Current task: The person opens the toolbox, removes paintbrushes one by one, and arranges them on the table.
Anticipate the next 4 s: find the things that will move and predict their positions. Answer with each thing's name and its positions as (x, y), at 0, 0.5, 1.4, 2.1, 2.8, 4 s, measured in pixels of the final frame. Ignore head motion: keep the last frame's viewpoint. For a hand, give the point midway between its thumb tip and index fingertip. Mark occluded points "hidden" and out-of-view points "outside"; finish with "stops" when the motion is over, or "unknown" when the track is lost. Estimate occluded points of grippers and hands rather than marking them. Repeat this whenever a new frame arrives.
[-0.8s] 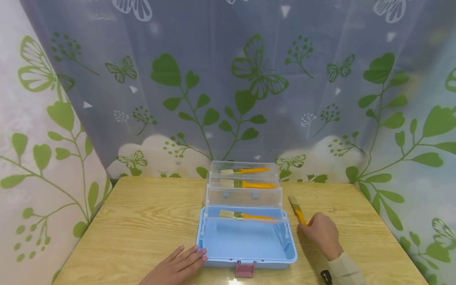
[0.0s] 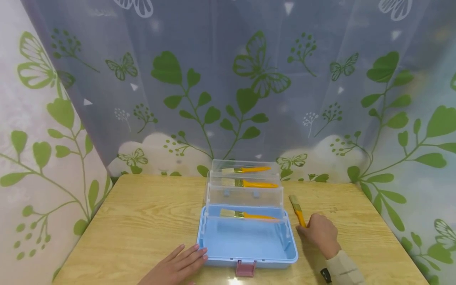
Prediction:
narrow yellow-handled paintbrush: (300, 217) (298, 218) (304, 230) stops
right hand: (300, 227) (300, 229) (299, 220) (285, 207) (268, 198) (262, 210)

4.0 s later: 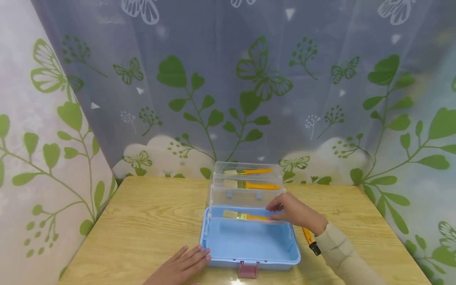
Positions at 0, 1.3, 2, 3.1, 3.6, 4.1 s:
medium yellow-handled paintbrush: (252, 217) (252, 215) (252, 213) (254, 211) (255, 210) (256, 208)

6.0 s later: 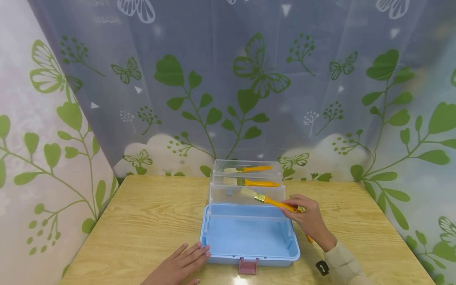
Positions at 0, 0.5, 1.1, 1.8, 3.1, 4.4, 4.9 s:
medium yellow-handled paintbrush: (271, 201) (276, 198) (292, 196) (313, 194) (319, 210) (313, 214) (311, 215)
right hand: (279, 204) (286, 203) (300, 201) (316, 201) (317, 210) (313, 219) (312, 225)

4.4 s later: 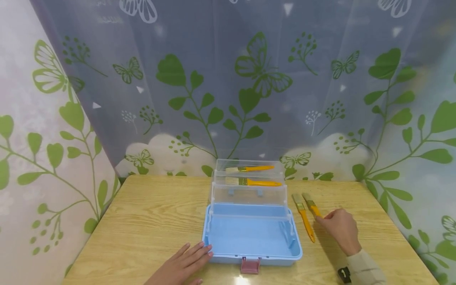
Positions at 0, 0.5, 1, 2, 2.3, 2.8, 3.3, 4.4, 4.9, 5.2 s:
right hand: (315, 219) (314, 225) (314, 225) (304, 200) (289, 183) (268, 177) (262, 179) stops

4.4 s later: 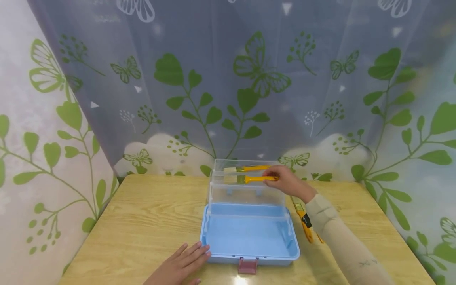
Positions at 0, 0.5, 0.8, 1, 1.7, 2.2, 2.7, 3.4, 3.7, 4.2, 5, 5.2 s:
wide yellow-handled paintbrush: (252, 179) (251, 180) (252, 180) (253, 179) (258, 176) (264, 176) (272, 178) (278, 181) (282, 182) (290, 185) (301, 187) (304, 189)
right hand: (260, 179) (260, 181) (260, 180) (260, 180) (266, 178) (272, 179) (280, 182) (287, 184) (291, 186) (299, 190) (307, 193) (310, 194)

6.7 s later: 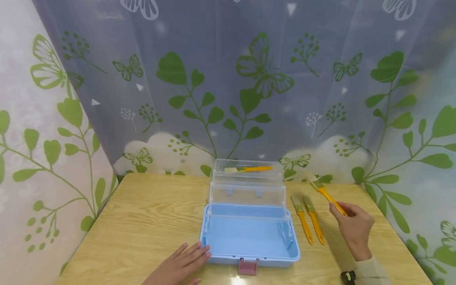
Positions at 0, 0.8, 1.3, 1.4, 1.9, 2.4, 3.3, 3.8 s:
wide yellow-handled paintbrush: (327, 196) (333, 197) (333, 202) (332, 203) (327, 208) (326, 213) (328, 218) (328, 218)
right hand: (329, 200) (333, 204) (332, 206) (330, 206) (326, 212) (325, 221) (326, 230) (328, 216)

